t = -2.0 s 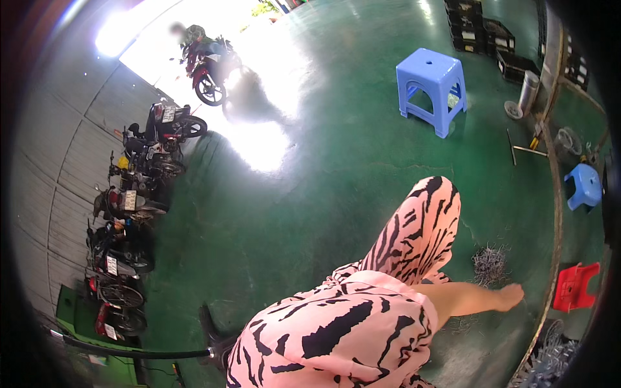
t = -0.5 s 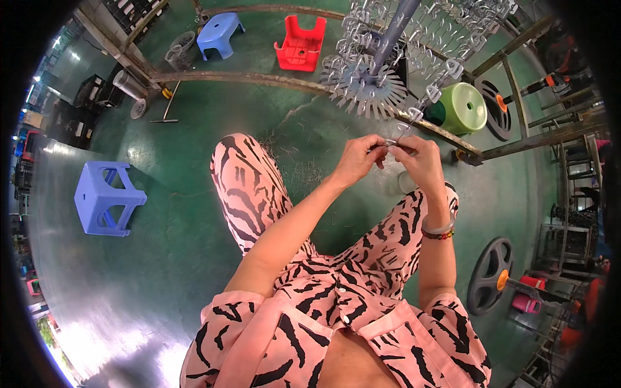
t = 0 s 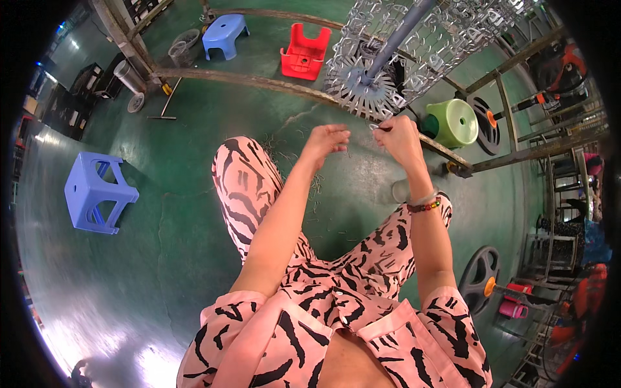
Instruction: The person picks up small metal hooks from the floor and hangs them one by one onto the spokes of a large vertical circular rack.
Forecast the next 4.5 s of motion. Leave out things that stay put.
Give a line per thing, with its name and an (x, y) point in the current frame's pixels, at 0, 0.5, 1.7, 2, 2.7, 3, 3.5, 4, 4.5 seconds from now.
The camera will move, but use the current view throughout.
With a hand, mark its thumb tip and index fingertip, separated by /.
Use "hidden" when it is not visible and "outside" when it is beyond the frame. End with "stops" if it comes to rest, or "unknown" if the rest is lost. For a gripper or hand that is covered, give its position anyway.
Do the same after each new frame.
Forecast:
large circular spoked rack: (386, 56) (367, 48) (392, 67) (359, 112) stops
small silver metal hook: hidden hidden (385, 123) (385, 122) (404, 158) (405, 152) (403, 163) (417, 170) (418, 167)
left hand: (349, 133)/(350, 129) (336, 101)/(339, 102) (371, 130)/(371, 124) (373, 131)/(375, 125) (408, 153)/(405, 148) (404, 157)/(404, 151) (338, 201)/(337, 197) (336, 233)/(334, 232) (354, 172)/(354, 169)
right hand: (377, 130)/(380, 130) (356, 109)/(361, 109) (393, 124)/(398, 118) (396, 124)/(400, 123) (406, 159)/(414, 145) (401, 163)/(415, 146) (409, 169)/(411, 164) (419, 173)/(423, 170) (422, 172)/(426, 168)

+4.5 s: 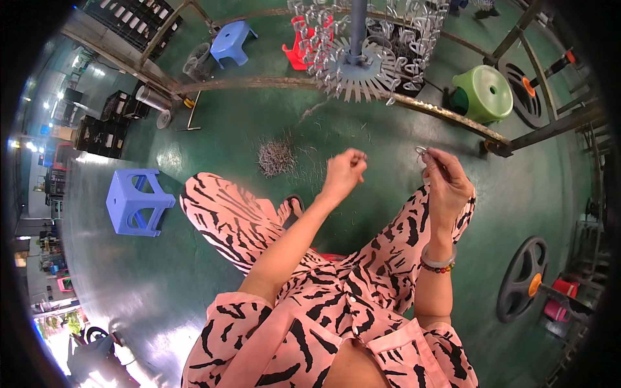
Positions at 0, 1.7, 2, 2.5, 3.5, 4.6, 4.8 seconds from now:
large circular spoked rack: (358, 47) (358, 47) (358, 47) (358, 47) (358, 47) (366, 24) (371, 25)
small silver metal hook: (421, 152) (363, 99) (369, 101) (371, 102) hidden hidden hidden
left hand: (362, 163)/(364, 159) (355, 109)/(355, 105) (363, 113)/(362, 109) (366, 130)/(361, 114) (357, 133)/(367, 130) (356, 97)/(364, 99) (363, 99)/(370, 101)
right hand: (428, 157)/(431, 152) (370, 94)/(373, 91) (376, 103)/(378, 99) (378, 107)/(383, 103) (365, 128)/(371, 128) (373, 98)/(379, 99) (379, 101)/(386, 102)

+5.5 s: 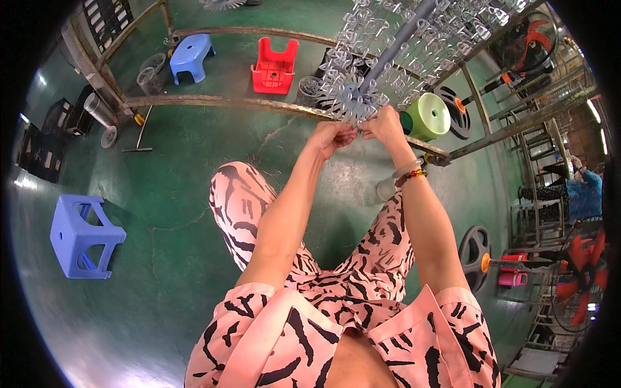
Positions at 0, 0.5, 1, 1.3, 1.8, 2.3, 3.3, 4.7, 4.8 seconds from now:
small silver metal hook: hidden hidden hidden hidden hidden (377, 131) (392, 178) (374, 175) (380, 173)
left hand: (349, 124)/(353, 127) (344, 123)/(348, 123) (341, 118)/(342, 116) (351, 146)/(345, 150) (369, 144)/(365, 138) (369, 144)/(364, 139) (324, 222)/(320, 221) (372, 175)/(368, 169) (377, 171)/(374, 165)
right hand: (362, 123)/(368, 124) (365, 133)/(368, 128) (374, 121)/(378, 118) (368, 130)/(369, 130) (375, 147)/(379, 138) (384, 140)/(384, 135) (395, 181)/(396, 176) (378, 178)/(373, 173) (384, 175)/(381, 170)

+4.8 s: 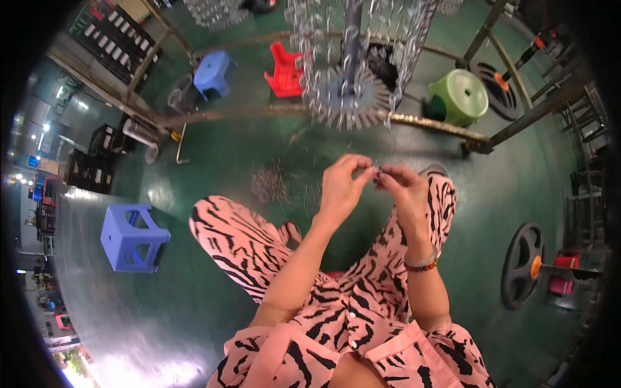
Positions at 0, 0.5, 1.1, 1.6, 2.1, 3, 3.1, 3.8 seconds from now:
small silver metal hook: (377, 172) (377, 157) (373, 113) (376, 120) (361, 119) (373, 128) stops
left hand: (373, 170)/(369, 163) (376, 157)/(372, 157) (366, 146)/(362, 147) (373, 136)/(371, 133) (360, 130)/(356, 130) (365, 138)/(363, 134) (367, 137)/(365, 133) (359, 143)/(346, 127)
right hand: (384, 173)/(382, 168) (382, 165)/(380, 155) (374, 111)/(382, 112) (382, 125)/(384, 123) (377, 154)/(382, 160) (364, 228)/(360, 225) (372, 206)/(371, 206) (374, 139)/(374, 138)

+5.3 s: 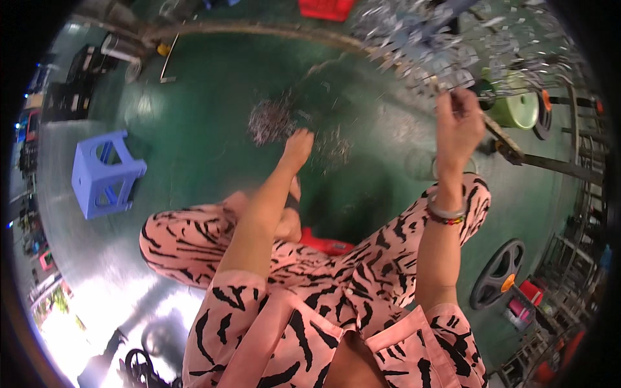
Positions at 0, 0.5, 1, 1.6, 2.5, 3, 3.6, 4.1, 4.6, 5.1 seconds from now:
small silver metal hook: hidden hidden hidden hidden (482, 197) (465, 178) (448, 175) (452, 173) (469, 169) (503, 87)
left hand: (312, 140)/(309, 139) (358, 124)/(356, 119) (461, 122)/(457, 111) (460, 150)/(471, 143) (472, 201)/(472, 191) (350, 188)/(346, 185) (308, 146)/(308, 142) (395, 127)/(397, 117) (466, 174)/(460, 161) (454, 167)/(446, 158)
right hand: (445, 91)/(451, 89) (437, 98)/(445, 95) (457, 135)/(470, 124) (509, 154)/(498, 141) (480, 198)/(500, 188) (470, 185)/(476, 178) (457, 186)/(464, 180) (462, 179)/(470, 170) (463, 183)/(473, 170) (496, 81)/(516, 100)

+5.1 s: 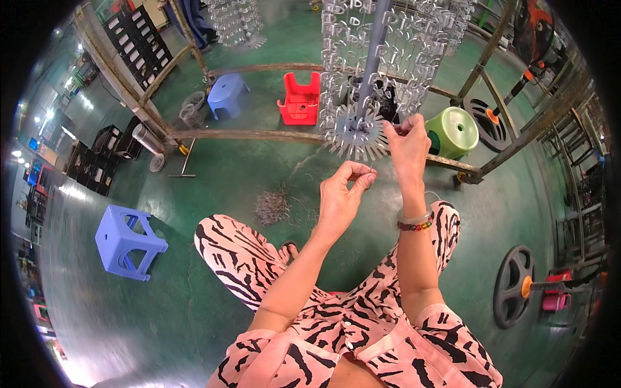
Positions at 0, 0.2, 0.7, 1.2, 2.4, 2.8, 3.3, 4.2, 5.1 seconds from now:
small silver metal hook: (393, 124) (391, 126) (388, 138) (378, 151) (388, 144) hidden hidden hidden hidden
thin wire hook: hidden hidden hidden hidden (381, 170) (377, 148) (378, 143) (364, 143) (364, 161)
left hand: (372, 174)/(369, 174) (370, 174)/(367, 172) (384, 151)/(380, 147) (376, 149)/(372, 147) (386, 157)/(383, 153) (323, 165)/(320, 160) (297, 211)/(296, 211) (314, 208)/(313, 206) (360, 161)/(363, 161)
right hand: (387, 123)/(405, 126) (392, 127)/(404, 125) (393, 142)/(394, 136) (384, 160)/(388, 150) (383, 177)/(383, 174) (382, 152)/(387, 148) (379, 146)/(383, 144) (366, 144)/(369, 141) (372, 162)/(377, 158)

